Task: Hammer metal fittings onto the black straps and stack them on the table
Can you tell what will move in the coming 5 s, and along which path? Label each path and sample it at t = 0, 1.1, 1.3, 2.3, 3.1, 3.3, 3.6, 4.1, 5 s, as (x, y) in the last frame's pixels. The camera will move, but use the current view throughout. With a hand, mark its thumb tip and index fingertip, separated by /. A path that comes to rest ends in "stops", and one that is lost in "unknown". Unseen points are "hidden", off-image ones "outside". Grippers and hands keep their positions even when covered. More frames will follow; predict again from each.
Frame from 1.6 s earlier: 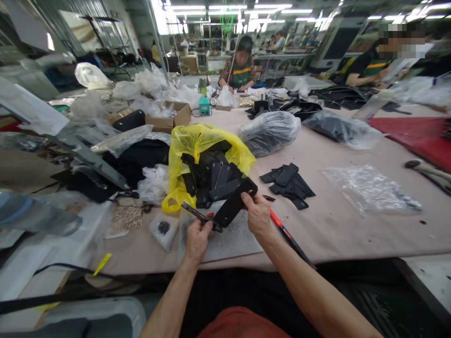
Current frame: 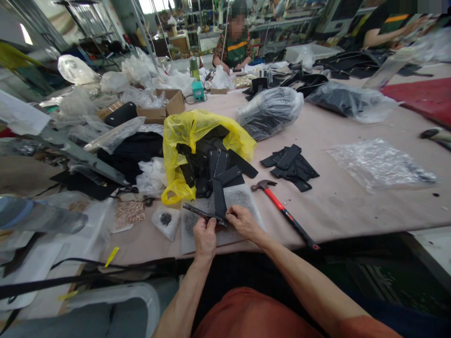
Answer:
red and black claw hammer: (283, 210) (283, 210) (283, 210) (283, 210) (276, 186) (279, 210) (279, 210) (275, 195) (283, 203)
metal punch tool: (204, 215) (211, 212) (208, 210) (216, 208) (219, 204) (219, 209) (220, 209) (217, 207) (194, 204)
left hand: (214, 218)/(215, 215) (216, 213)/(217, 211) (216, 212)/(218, 208) (218, 210)/(221, 207) (217, 212)/(220, 210) (217, 211)/(220, 210) (218, 212)/(220, 211) (217, 213)/(220, 209) (203, 207)/(203, 208)
right hand: (228, 215)/(227, 218) (227, 216)/(222, 206) (226, 216)/(222, 206) (236, 209)/(233, 200) (270, 192)/(270, 193) (255, 211)/(262, 214) (254, 209)/(260, 214) (266, 190)/(269, 200) (225, 208)/(223, 203)

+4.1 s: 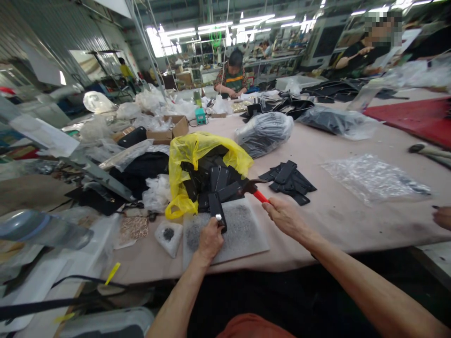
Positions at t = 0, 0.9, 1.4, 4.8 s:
red and black claw hammer: (273, 208) (282, 215) stops
metal punch tool: (219, 221) (197, 218) (192, 219) hidden
black strap: (216, 208) (217, 212) (219, 212) (276, 152)
bunch of black straps: (289, 181) (289, 181) (289, 181) (281, 171)
left hand: (219, 227)/(222, 223) (205, 221)/(206, 222) (203, 221)/(203, 222) unknown
right hand: (264, 203)/(268, 214) (227, 223)/(224, 217) (222, 196)/(222, 197) (279, 165)/(283, 160)

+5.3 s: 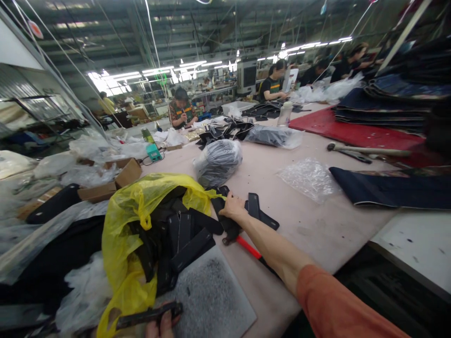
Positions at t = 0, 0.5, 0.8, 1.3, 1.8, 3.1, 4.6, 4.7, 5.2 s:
metal punch tool: hidden (150, 317) (151, 317) (150, 318) (153, 317) (156, 309) (155, 312) (159, 308) (176, 290)
black strap: (207, 222) (207, 222) (207, 222) (207, 228) (195, 241) (210, 321) (209, 328) stops
right hand: (220, 216)/(231, 195) (236, 207)/(239, 192) (242, 199)/(250, 190) (208, 222)/(208, 217) (209, 243)/(206, 244) (203, 307)/(186, 294) outside/(209, 300) outside/(207, 299) outside/(206, 303)

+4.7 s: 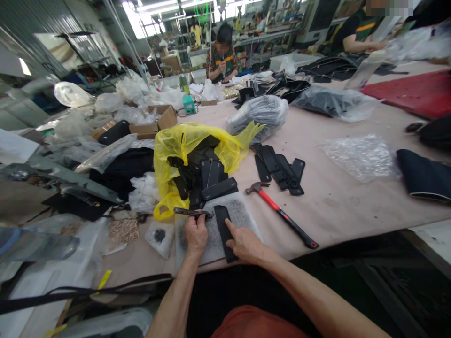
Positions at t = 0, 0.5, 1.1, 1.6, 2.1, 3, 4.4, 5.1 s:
red and black claw hammer: (279, 210) (279, 210) (279, 210) (279, 210) (279, 210) (270, 189) (278, 209) (278, 209)
metal punch tool: (193, 212) (205, 206) (210, 206) (215, 204) (218, 205) (220, 202) (217, 202) (201, 201)
left hand: (202, 214)/(203, 213) (213, 208)/(216, 207) (217, 209)/(220, 208) (219, 208)/(222, 207) (220, 209)/(223, 207) (220, 211)/(223, 209) (220, 210)/(222, 208) (210, 206)/(211, 205)
right hand: (230, 242)/(228, 219) (226, 242)/(227, 219) (224, 241)/(226, 218) (224, 241)/(227, 217) (228, 239)/(227, 220) (263, 196)/(270, 205) (249, 222)/(246, 204) (228, 261)/(223, 225)

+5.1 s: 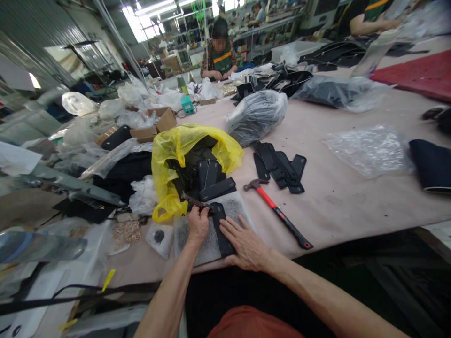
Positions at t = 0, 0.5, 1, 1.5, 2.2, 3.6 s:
red and black claw hammer: (276, 209) (276, 209) (276, 209) (276, 209) (276, 209) (273, 200)
metal punch tool: (197, 203) (198, 215) (204, 220) (202, 219) (205, 221) (214, 212)
black strap: (222, 229) (214, 210) stops
left hand: (206, 207)/(208, 206) (206, 219)/(209, 216) (213, 222)/(216, 219) (212, 220)/(215, 218) (214, 221)/(217, 219) (216, 223)/(219, 219)
right hand: (223, 262)/(219, 226) (224, 232)/(220, 211) (223, 228)/(220, 212) (224, 228)/(221, 212) (225, 228)/(222, 212) (263, 195)/(265, 204)

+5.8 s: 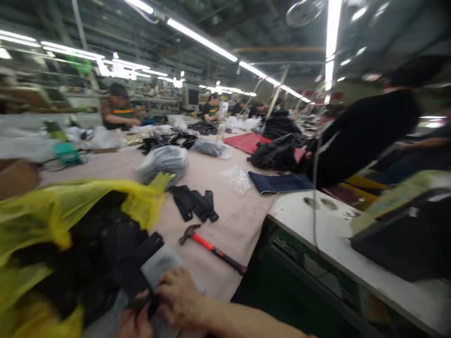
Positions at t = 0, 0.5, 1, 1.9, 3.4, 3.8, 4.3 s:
metal punch tool: (141, 302) (127, 304) (115, 315) (112, 316) (100, 330) outside (89, 335)
black strap: hidden (135, 290) (136, 293) (132, 294) (157, 256) (180, 204) (180, 204)
black strap: (144, 252) (144, 252) (144, 252) (144, 252) (144, 252) (144, 252) (138, 264)
left hand: (153, 296)/(158, 288) (136, 309)/(140, 300) (126, 316)/(130, 308) (125, 318)/(130, 308) (120, 324)/(124, 317) (109, 332)/(111, 325) (108, 328)/(110, 325)
right hand: (155, 318)/(154, 298) (161, 310)/(155, 300) (157, 312)/(151, 304) (157, 311)/(156, 319) (155, 241)/(151, 239) (165, 226)/(162, 221) (143, 250)/(143, 251)

